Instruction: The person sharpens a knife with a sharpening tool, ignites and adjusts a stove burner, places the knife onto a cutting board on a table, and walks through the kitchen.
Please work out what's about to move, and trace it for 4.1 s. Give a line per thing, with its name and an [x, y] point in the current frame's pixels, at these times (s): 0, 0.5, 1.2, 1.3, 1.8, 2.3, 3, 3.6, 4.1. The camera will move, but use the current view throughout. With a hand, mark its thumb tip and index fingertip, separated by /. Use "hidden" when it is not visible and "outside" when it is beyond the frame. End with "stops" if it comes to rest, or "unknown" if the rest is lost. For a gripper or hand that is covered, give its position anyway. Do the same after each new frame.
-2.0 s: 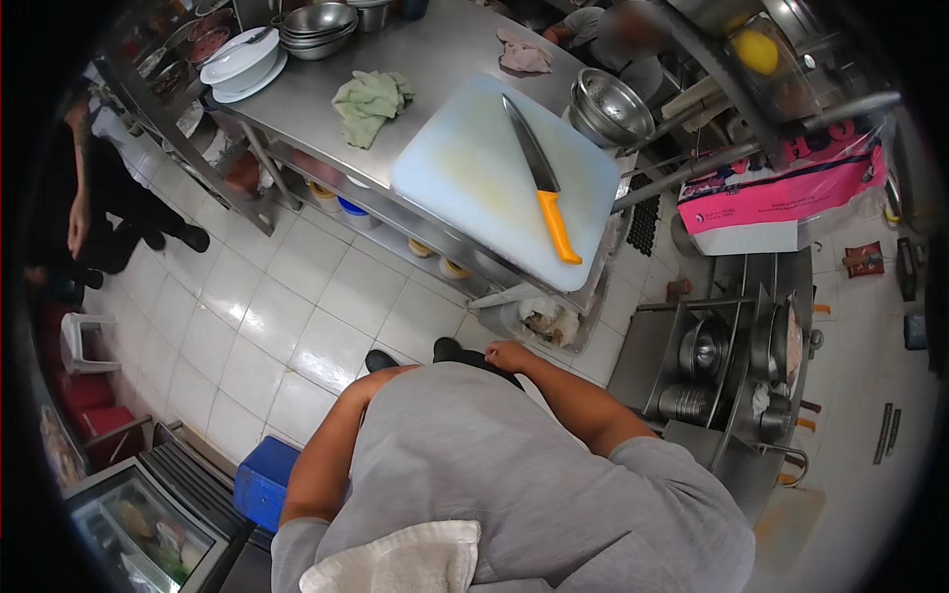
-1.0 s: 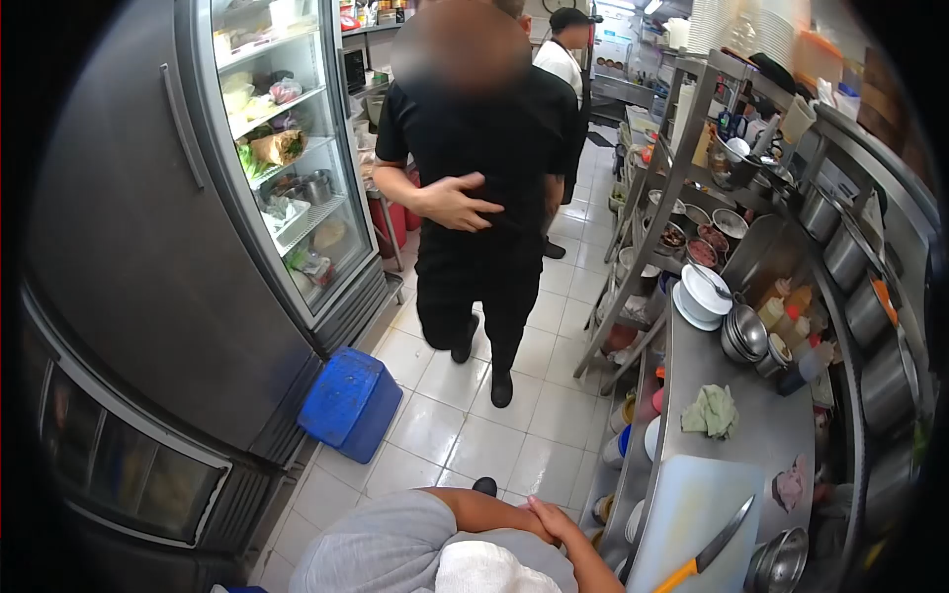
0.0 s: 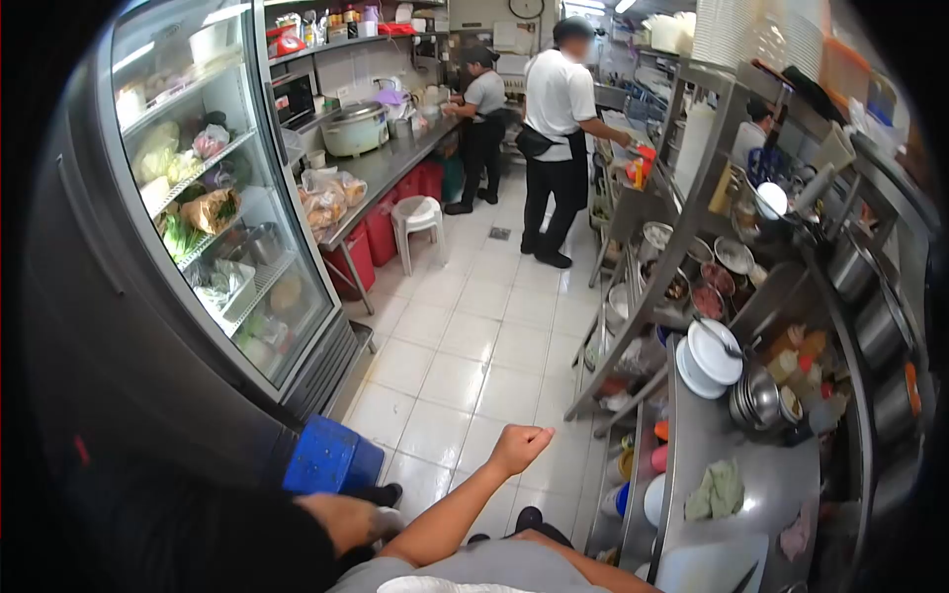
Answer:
left hand: [550, 426]/[528, 445] [490, 460]/[483, 476] [439, 276]/[425, 297] [427, 241]/[409, 259] [466, 144]/[454, 154] [435, 300]/[427, 309] [392, 182]/[387, 187] [426, 176]/[422, 182] [426, 185]/[427, 187]
right hand: [508, 535]/[510, 542] [583, 284]/[603, 308] [449, 365]/[463, 372] [457, 341]/[469, 349] [516, 333]/[526, 344] [534, 208]/[536, 225] [429, 237]/[439, 242] [495, 254]/[497, 260] [461, 179]/[461, 185]

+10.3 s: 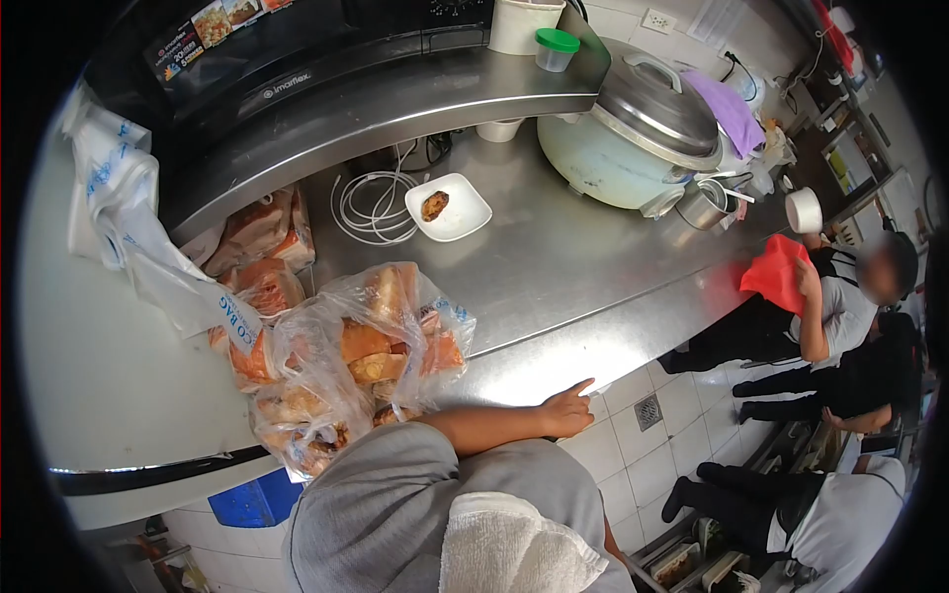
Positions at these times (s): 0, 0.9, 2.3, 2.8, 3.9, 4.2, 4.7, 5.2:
left hand: [579, 416]/[575, 420] [584, 417]/[583, 419] [585, 419]/[588, 420] [504, 497]/[501, 491] [485, 533]/[483, 519] [467, 524]/[460, 512] [511, 561]/[508, 547] outside

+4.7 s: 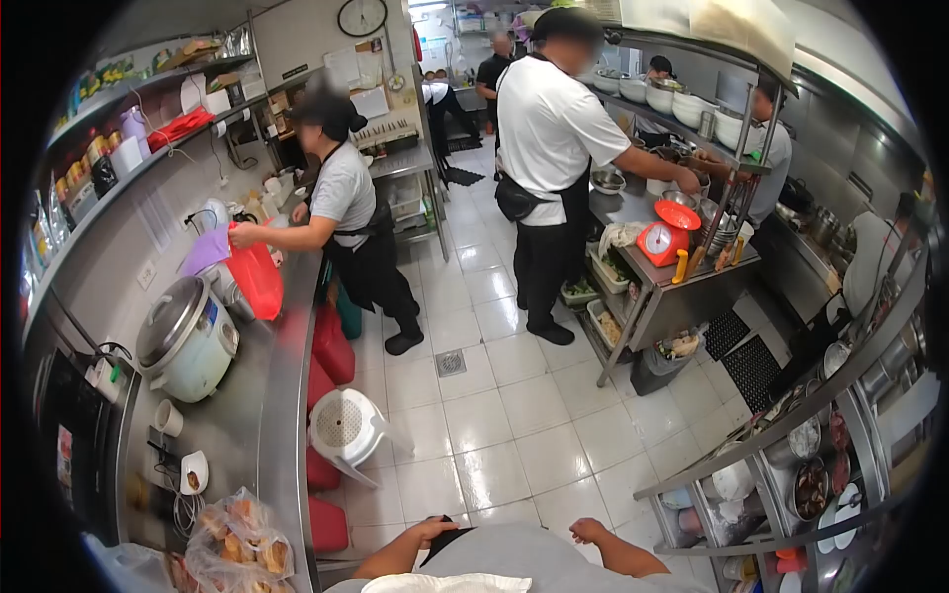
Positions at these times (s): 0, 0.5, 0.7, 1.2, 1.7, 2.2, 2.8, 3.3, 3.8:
left hand: [460, 521]/[458, 521] [517, 519]/[526, 515] [517, 516]/[534, 514] [535, 525]/[536, 527] [532, 498]/[520, 508] [518, 514]/[509, 518] [549, 493]/[524, 502] [544, 512]/[525, 515] [571, 513]/[538, 511]
right hand: [567, 525]/[569, 529] [562, 532]/[566, 537] [544, 519]/[540, 521] [514, 504]/[506, 514] [504, 526]/[502, 526] [508, 481]/[527, 498] [493, 521]/[497, 520] [468, 493]/[503, 494] [469, 477]/[498, 478]

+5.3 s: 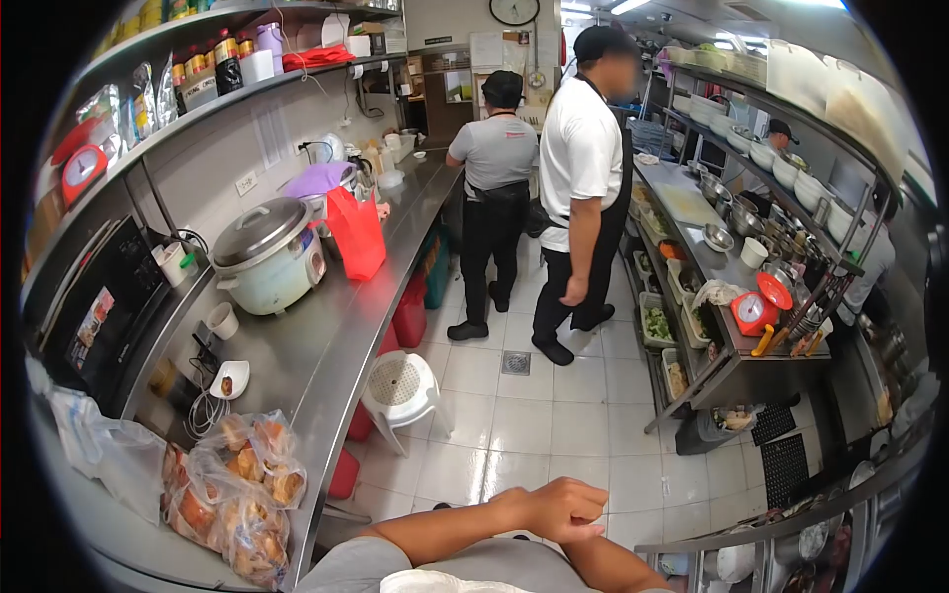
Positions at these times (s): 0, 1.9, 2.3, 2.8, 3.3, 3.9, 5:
left hand: [597, 525]/[570, 515] [457, 422]/[455, 427] [525, 378]/[519, 383] [510, 376]/[501, 382] [441, 352]/[440, 352] [368, 362]/[360, 344] [368, 361]/[361, 344]
right hand: [490, 504]/[511, 513] [550, 450]/[554, 455] [569, 398]/[570, 404] [562, 396]/[564, 402] [534, 395]/[538, 402] [459, 425]/[462, 431] [456, 421]/[464, 427]

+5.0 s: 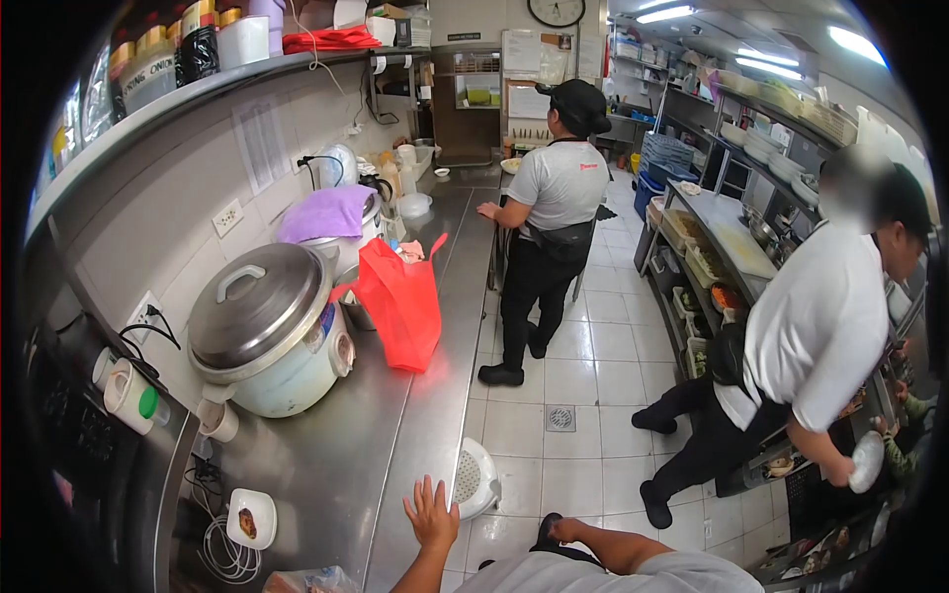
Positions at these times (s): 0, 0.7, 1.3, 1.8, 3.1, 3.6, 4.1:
right hand: [547, 532]/[554, 535] [563, 544]/[570, 546] [573, 543]/[577, 543] [572, 546]/[576, 546] [571, 552]/[579, 557] [573, 554]/[578, 553] [572, 572]/[577, 569]

